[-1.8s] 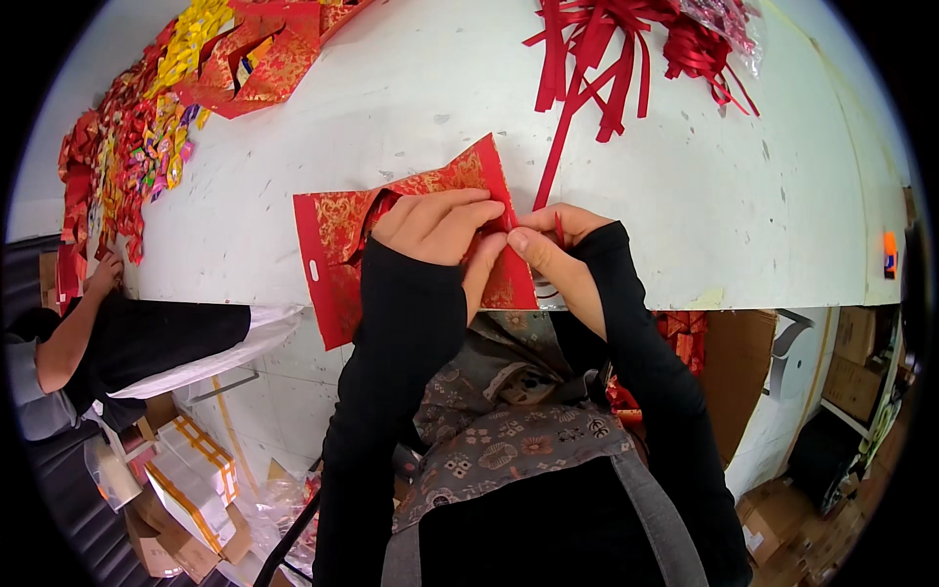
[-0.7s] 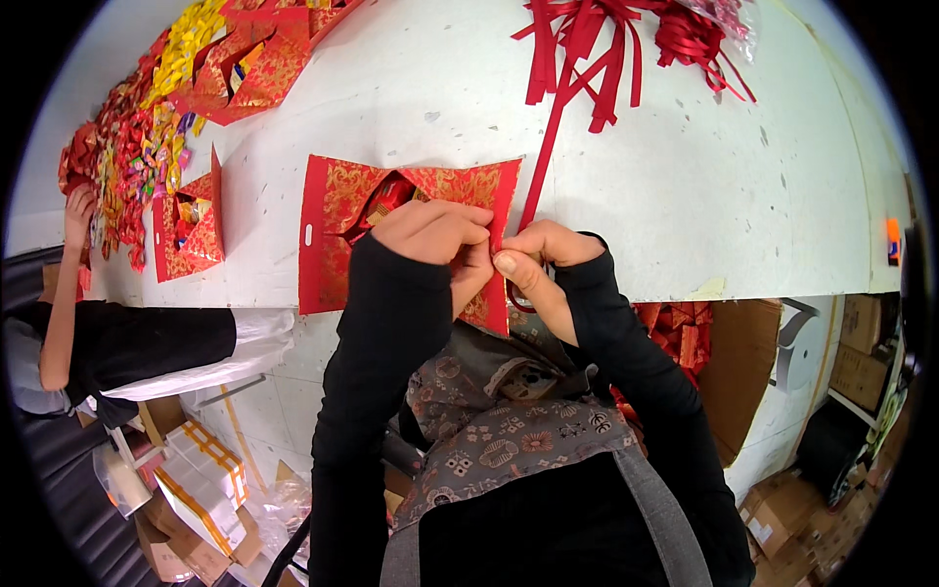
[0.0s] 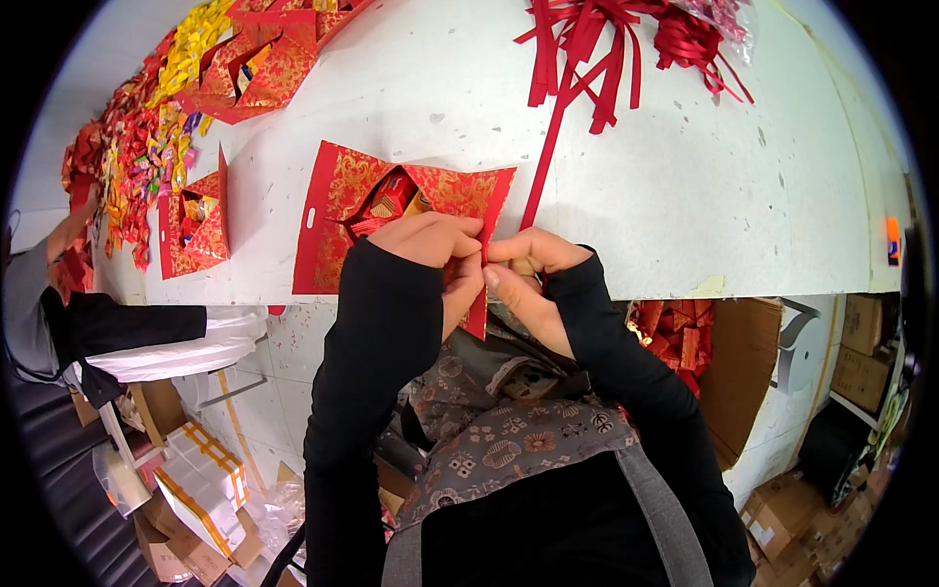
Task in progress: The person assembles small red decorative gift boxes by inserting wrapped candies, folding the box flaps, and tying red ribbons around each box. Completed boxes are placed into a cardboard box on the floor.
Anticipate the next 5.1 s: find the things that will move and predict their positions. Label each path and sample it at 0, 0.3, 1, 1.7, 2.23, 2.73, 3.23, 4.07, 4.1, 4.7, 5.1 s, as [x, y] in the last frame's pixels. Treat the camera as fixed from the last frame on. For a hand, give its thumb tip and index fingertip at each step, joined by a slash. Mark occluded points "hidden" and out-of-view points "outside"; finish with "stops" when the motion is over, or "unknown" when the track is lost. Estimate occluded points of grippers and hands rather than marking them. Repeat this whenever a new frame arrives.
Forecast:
red and gold gift box: [402, 227] [400, 220] [399, 219] [430, 192] [425, 213] [451, 198] [415, 206] [422, 196] [424, 197] [423, 190] [435, 220]
red ribbon: [543, 169] [545, 169] [553, 134] [539, 153] [547, 140] [540, 237] [534, 216] [557, 133] [558, 134] [546, 166] [545, 161]
left hand: [475, 266]/[464, 255] [465, 260]/[455, 259] [406, 325]/[398, 323] [440, 278]/[395, 190] [434, 259]/[359, 186] [442, 246]/[409, 189] [422, 244]/[380, 216] [415, 237]/[377, 189] [418, 237]/[378, 190] [426, 238]/[391, 196] [398, 233]/[405, 212]
right hand: [490, 275]/[488, 264] [500, 272]/[488, 246] [505, 224]/[494, 210] [423, 217]/[454, 251] [479, 210]/[477, 191] [572, 119]/[512, 60] [566, 221]/[558, 204] [543, 196]/[548, 188] [536, 194]/[544, 187] [428, 207]/[435, 221] [430, 212]/[440, 228]

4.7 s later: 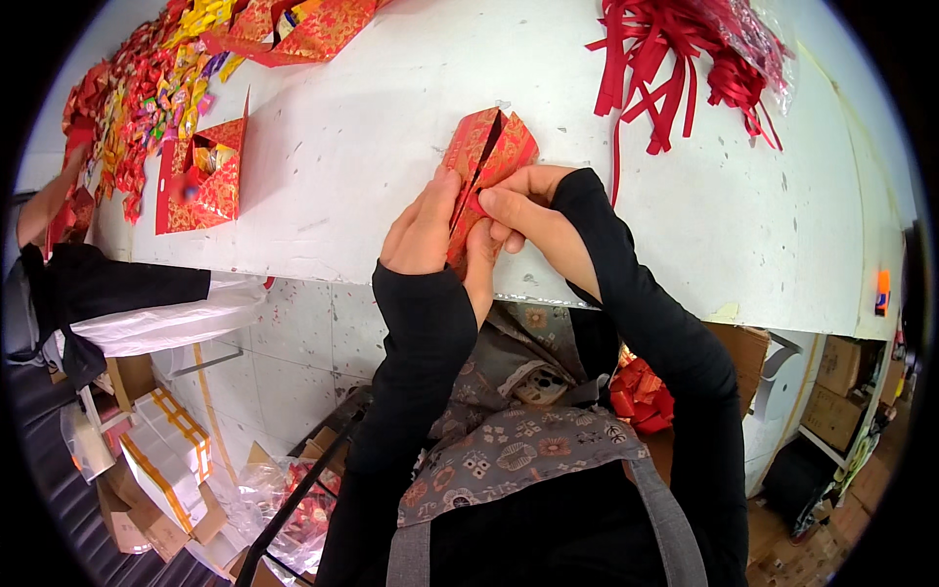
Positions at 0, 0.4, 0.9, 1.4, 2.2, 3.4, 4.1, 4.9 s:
red and gold gift box: [484, 176] [493, 210] [489, 242] [418, 299] [454, 277] [473, 180] [482, 189] [457, 199]
red ribbon: [615, 176] [613, 171] [540, 227] [391, 268] [402, 244] [443, 216] [460, 196] [479, 206]
left hand: [476, 227]/[447, 176] [453, 216]/[459, 195] [225, 193]/[250, 173] [60, 190]/[97, 163] [437, 201]/[456, 166] [432, 502]/[504, 429] [455, 238]/[436, 230] [472, 232]/[484, 221]
right hand: [491, 194]/[489, 211] [492, 200]/[492, 218] [726, 260]/[694, 239] [516, 203]/[479, 193] [481, 366]/[490, 354] [488, 197]/[487, 152] [481, 206]/[492, 161] [496, 180]/[481, 164]

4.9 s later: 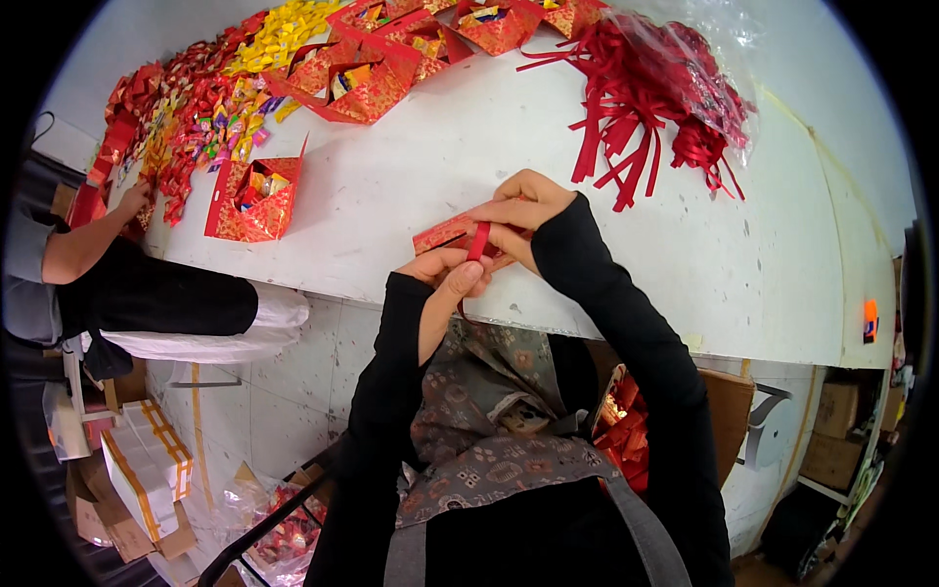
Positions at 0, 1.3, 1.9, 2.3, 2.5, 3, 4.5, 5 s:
red and gold gift box: [462, 239] [534, 278] [539, 233] [537, 223] [530, 231] [529, 249] [519, 252] [521, 254]
red ribbon: [478, 247] [524, 214] [527, 243] [522, 239] [539, 227] [531, 239] stops
left hand: [471, 263]/[481, 259] [527, 264]/[498, 203] [521, 239]/[516, 219] [513, 219]/[512, 210] [515, 225]/[515, 215] [513, 235]/[522, 212] [473, 248]/[461, 262] [511, 253]/[499, 208]
right hand: [492, 227]/[482, 214] [453, 63]/[452, 91] [532, 258]/[540, 252] [526, 254]/[526, 254] [540, 248]/[548, 240] [536, 237]/[533, 220] [569, 231]/[575, 227] [568, 236]/[576, 227]

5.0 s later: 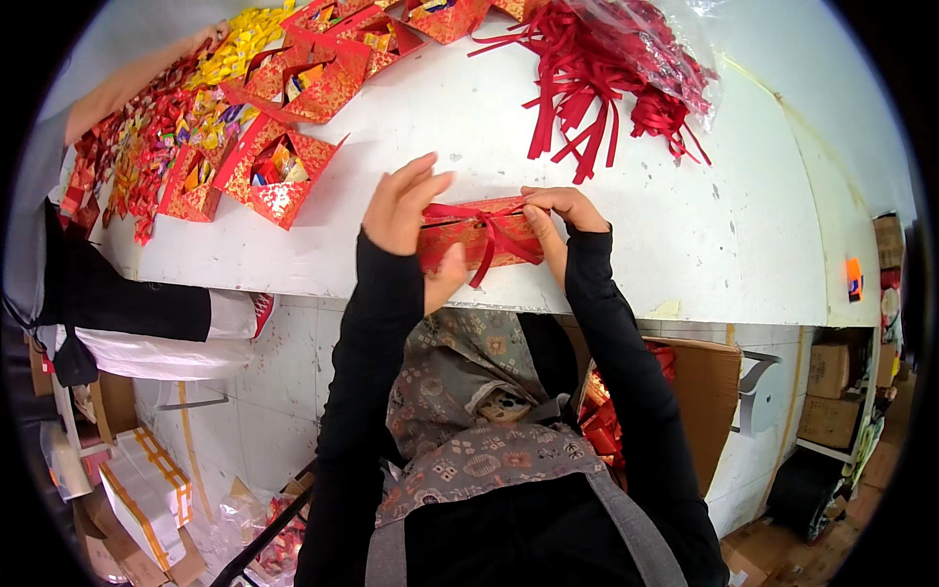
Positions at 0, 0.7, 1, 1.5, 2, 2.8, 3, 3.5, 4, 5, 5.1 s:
red and gold gift box: [480, 235] [496, 235] [488, 232] [656, 407] hidden hidden hidden hidden hidden hidden hidden
red ribbon: [483, 219] [494, 225] [483, 221] [652, 402] hidden hidden hidden hidden hidden hidden hidden
red and gold gift box: [277, 170] [277, 170] [277, 170] [277, 170] [333, 191] [450, 227] [449, 232] [453, 229] [455, 243] [433, 249] [438, 248]
red ribbon: hidden hidden hidden hidden hidden [584, 169] [597, 137] [530, 168] [525, 166] [428, 236] [422, 231]
red and gold gift box: [194, 183] [194, 183] [194, 183] [179, 194] [227, 171] stops
left hand: [466, 234]/[448, 188] [472, 233]/[472, 228] [463, 228]/[462, 215] [224, 180]/[182, 171] [289, 170]/[283, 147] [442, 257]/[422, 205] [437, 257]/[415, 214] [447, 260]/[428, 230] [425, 234]/[432, 238] [255, 130]/[277, 132] [347, 102]/[359, 110]
right hand: [526, 212]/[533, 203] [520, 225]/[525, 210] [479, 240]/[484, 185] [614, 372]/[582, 346] [392, 201]/[390, 182] [573, 160]/[572, 145] [551, 202]/[550, 196] [455, 238]/[470, 256] [447, 241]/[467, 254] [516, 214]/[492, 196] [482, 209]/[435, 205]

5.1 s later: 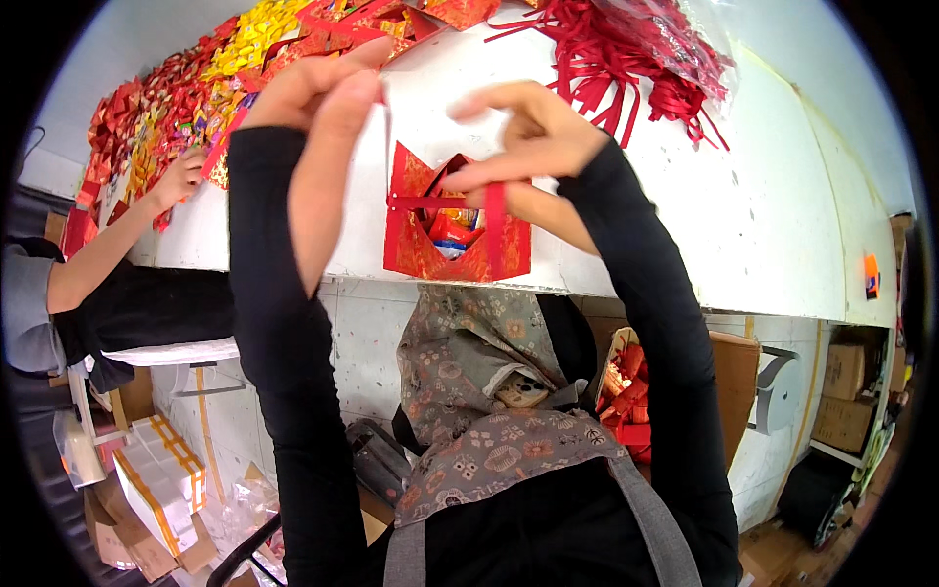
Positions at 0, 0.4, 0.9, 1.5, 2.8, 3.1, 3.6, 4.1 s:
red and gold gift box: [456, 223] [471, 212] [447, 227] [419, 226] [472, 227] [460, 232] [481, 235] [485, 225]
red ribbon: [440, 203] [481, 168] [470, 214] [460, 196] [498, 151] [460, 151] [441, 206] [457, 203]
left hand: [364, 76]/[376, 86] [393, 214]/[373, 174] [448, 305]/[456, 269] [415, 302]/[428, 252] [473, 111]/[505, 129] [472, 101]/[482, 104] [522, 172]/[522, 136] [472, 214]/[481, 202]
right hand: [500, 184]/[453, 179] [484, 114]/[457, 124] [507, 218]/[500, 215] [486, 190]/[488, 186] [533, 177]/[507, 156] [480, 181]/[478, 141] [459, 164]/[441, 139] [523, 253]/[520, 241]

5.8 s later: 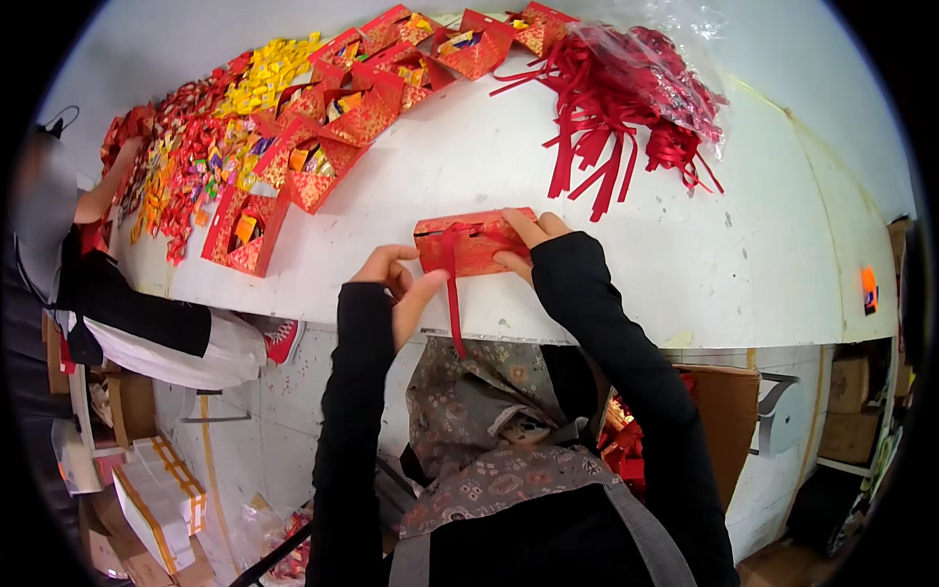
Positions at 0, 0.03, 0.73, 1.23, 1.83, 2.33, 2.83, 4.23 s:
red and gold gift box: [474, 244] [471, 242] [485, 263] [502, 276] [527, 259] [518, 260] [521, 268] [507, 267]
red ribbon: [452, 249] [449, 251] [481, 247] [500, 257] [515, 258] [525, 258] [525, 255] [509, 257]
left hand: [437, 276]/[418, 258] [442, 272]/[426, 261] [468, 262]/[469, 259] [477, 268]/[457, 243] [515, 252]/[515, 235] [501, 249]/[510, 237] [503, 251]/[509, 234] [463, 265]/[458, 274]
right hand: [504, 259]/[514, 213] [504, 258]/[513, 214] [479, 243]/[478, 235] [529, 117]/[520, 123] [528, 321]/[526, 295] [535, 260]/[537, 251] [526, 253]/[528, 239] [539, 244]/[545, 243]

